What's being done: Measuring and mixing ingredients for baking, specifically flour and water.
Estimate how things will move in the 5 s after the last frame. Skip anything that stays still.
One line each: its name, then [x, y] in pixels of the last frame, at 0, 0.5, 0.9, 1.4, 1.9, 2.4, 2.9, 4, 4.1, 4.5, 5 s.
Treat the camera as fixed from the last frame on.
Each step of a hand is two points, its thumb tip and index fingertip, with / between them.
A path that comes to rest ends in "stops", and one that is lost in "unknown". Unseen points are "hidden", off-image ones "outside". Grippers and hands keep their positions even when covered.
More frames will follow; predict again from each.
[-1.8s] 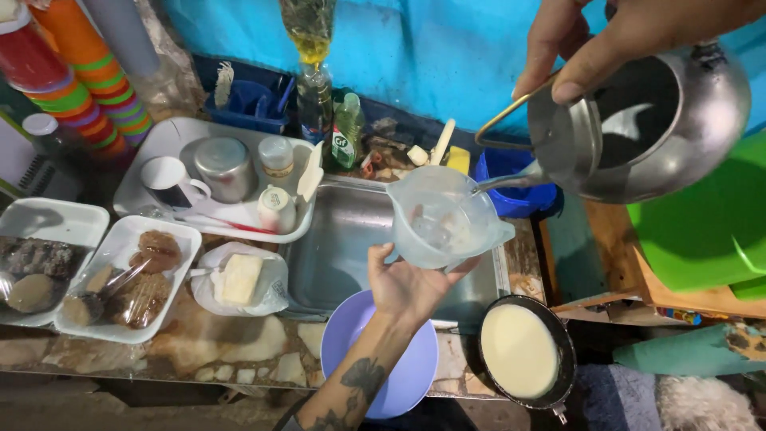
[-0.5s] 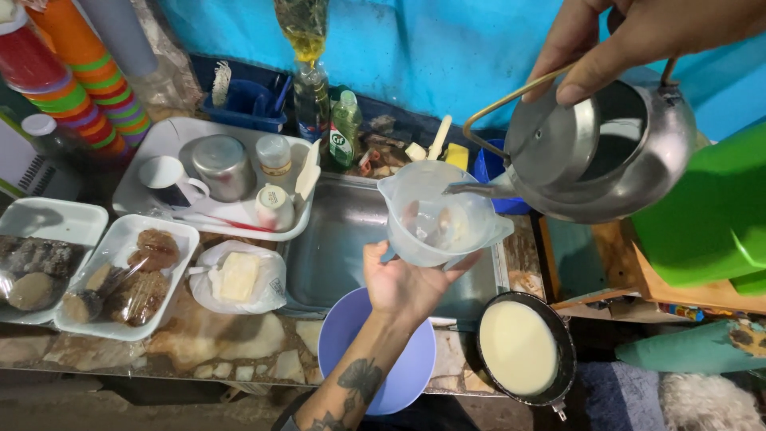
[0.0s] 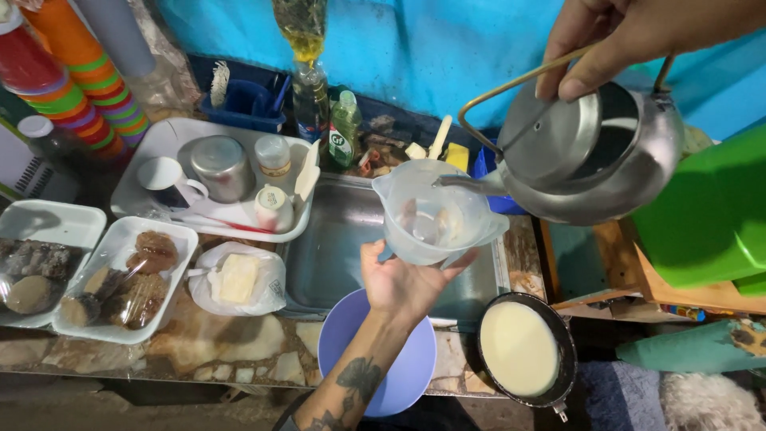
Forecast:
metal kettle: hidden [594, 160] [586, 189] [577, 218] [580, 232] [536, 242] [527, 250] [506, 251] [502, 253] [501, 253] [474, 270]
clear plastic measuring jug: [433, 213] [429, 211] [424, 212] [424, 242] [325, 302] [268, 358] [276, 359] [281, 345] stops
left hand: [387, 235]/[422, 196] [375, 233]/[413, 191] [369, 238]/[405, 202] [360, 254]/[403, 227] [307, 334]/[313, 295] [260, 415]/[289, 398] [262, 351]/[295, 356] [210, 380]/[237, 376] [214, 368]/[239, 368] [362, 332]/[358, 312] [457, 299]/[454, 275]

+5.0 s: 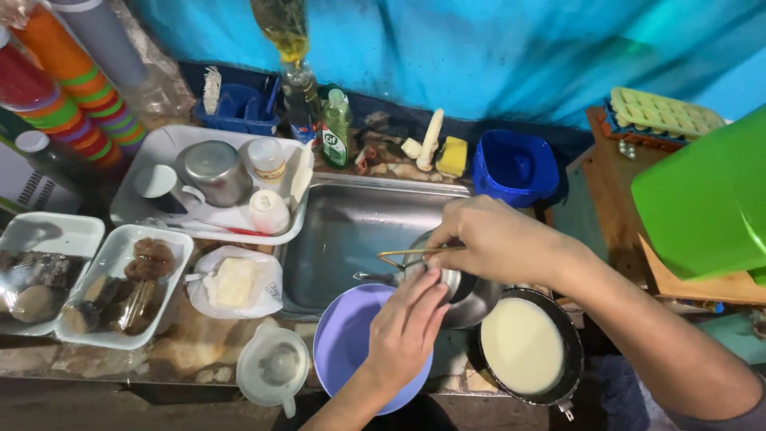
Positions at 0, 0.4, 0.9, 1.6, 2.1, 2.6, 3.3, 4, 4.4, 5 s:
metal kettle: [452, 280] [457, 291] [438, 285] [543, 245] [545, 270] [534, 240] [534, 229] stops
clear plastic measuring jug: [273, 366] [273, 366] [273, 366] [273, 366] [273, 366] [273, 366] [273, 366] [391, 275] [608, 116] [656, 53]
left hand: [444, 305]/[438, 283] [458, 322]/[461, 296] [456, 329]/[463, 296] [313, 343]/[313, 326] [269, 357]/[268, 338] [237, 388]/[214, 363] [283, 386]/[230, 313] [353, 357]/[300, 265] [343, 355]/[333, 313] [333, 366]/[324, 335]
right hand: [438, 266]/[427, 254] [440, 275]/[424, 260] [445, 268]/[431, 253] [559, 220]/[564, 235] [583, 239]/[575, 236] [571, 227]/[564, 224] [437, 291]/[438, 283] [432, 263]/[402, 257] [671, 60]/[540, 86] outside/[569, 29]

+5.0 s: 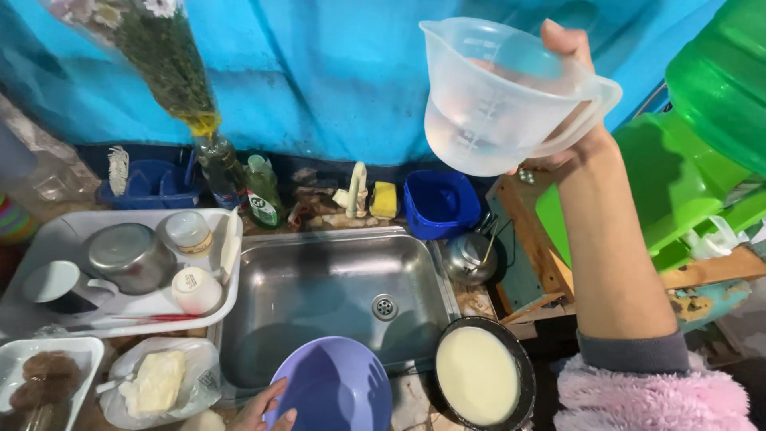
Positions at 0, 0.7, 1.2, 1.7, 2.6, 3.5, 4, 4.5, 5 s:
clear plastic measuring jug: [505, 96] [472, 144] [402, 308] [360, 331] [387, 357] [405, 291] [373, 256] [369, 242] [366, 239]
purple plastic bowl: [329, 389] [332, 383] [333, 338] [326, 336] [359, 374] [371, 393] [400, 366] stops
cream plastic tap knob: [342, 198] [342, 198] [342, 198] [342, 198] [342, 198] [342, 198] [342, 198] [360, 184] [357, 186]
left hand: [292, 412]/[281, 379] [273, 399]/[243, 371] [295, 375]/[289, 354] [302, 376]/[287, 344] [323, 400]/[318, 367] [320, 409]/[315, 383] [332, 215]/[332, 210] [358, 204]/[368, 196] [360, 202]/[367, 196]
right hand: [561, 33]/[459, 69] [518, 89]/[448, 109] [433, 278]/[415, 284] [368, 299]/[374, 307] [359, 328]/[389, 323] [435, 252]/[383, 274] [398, 255]/[381, 251] [391, 239]/[373, 238] [393, 233]/[372, 234]

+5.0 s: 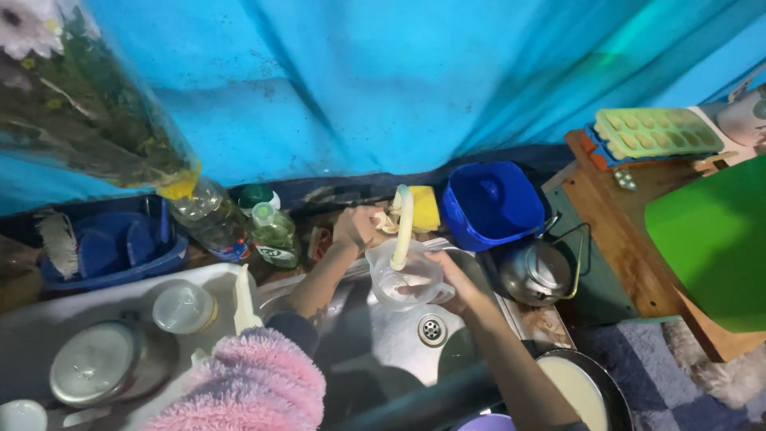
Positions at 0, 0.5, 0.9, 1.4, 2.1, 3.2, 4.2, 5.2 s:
clear plastic measuring jug: [405, 275] [406, 275] [405, 279] [407, 279] [410, 282] [574, 263] [655, 216] [467, 365]
cream plastic tap knob: [382, 220] [382, 219] [380, 220] [382, 219] [380, 218] [363, 221] stops
left hand: [377, 219]/[383, 209] [378, 212]/[373, 209] [374, 211]/[371, 212] [376, 210]/[371, 209] [374, 216]/[377, 205] [324, 370]/[330, 363] [342, 398]/[346, 390] [446, 387]/[429, 337]
right hand: [429, 255]/[402, 257] [429, 257]/[403, 256] [429, 259]/[403, 259] [431, 259]/[405, 260] [435, 261]/[409, 263] [634, 208]/[541, 213] [764, 138]/[575, 165] [510, 340]/[493, 333]

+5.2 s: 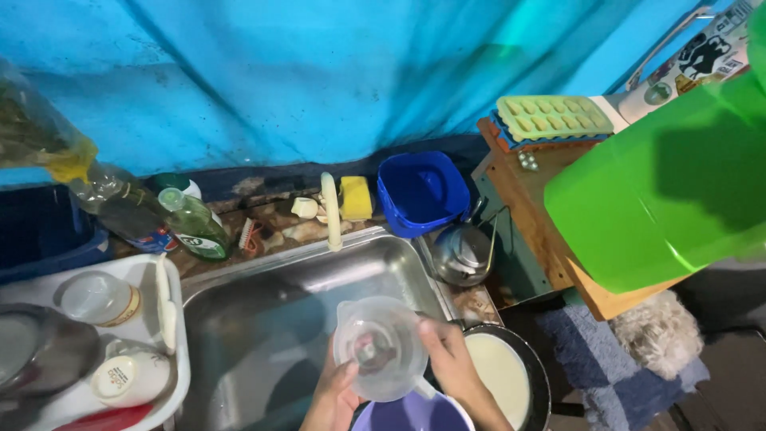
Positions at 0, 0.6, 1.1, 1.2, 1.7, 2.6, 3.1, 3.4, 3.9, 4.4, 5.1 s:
metal kettle: [462, 254] [471, 262] [470, 319] [474, 338] [433, 411] [432, 280] [448, 273] [462, 247] [558, 223] [465, 325] [474, 274]
clear plastic measuring jug: [381, 348] [349, 372] [344, 349] [347, 341] [332, 333] [288, 326] [299, 334] [297, 332] [308, 315] [324, 310] [324, 328]
left hand: [349, 365]/[349, 321] [318, 387]/[345, 363] [308, 366]/[317, 339] [310, 362]/[312, 332] [297, 368]/[296, 323] [235, 372]/[255, 310] [244, 376]/[264, 311] [243, 373]/[262, 309] [263, 350]/[268, 303] [286, 330]/[287, 308] [287, 345]/[310, 315]
right hand: [426, 324]/[414, 319] [495, 263]/[479, 258] [528, 287]/[493, 297] [546, 278]/[502, 303] [362, 257]/[428, 330] [207, 80]/[367, 166] [196, 64]/[366, 152] [229, 51]/[378, 130] [679, 11]/[649, 80] [516, 284]/[476, 295] [498, 265]/[479, 274]

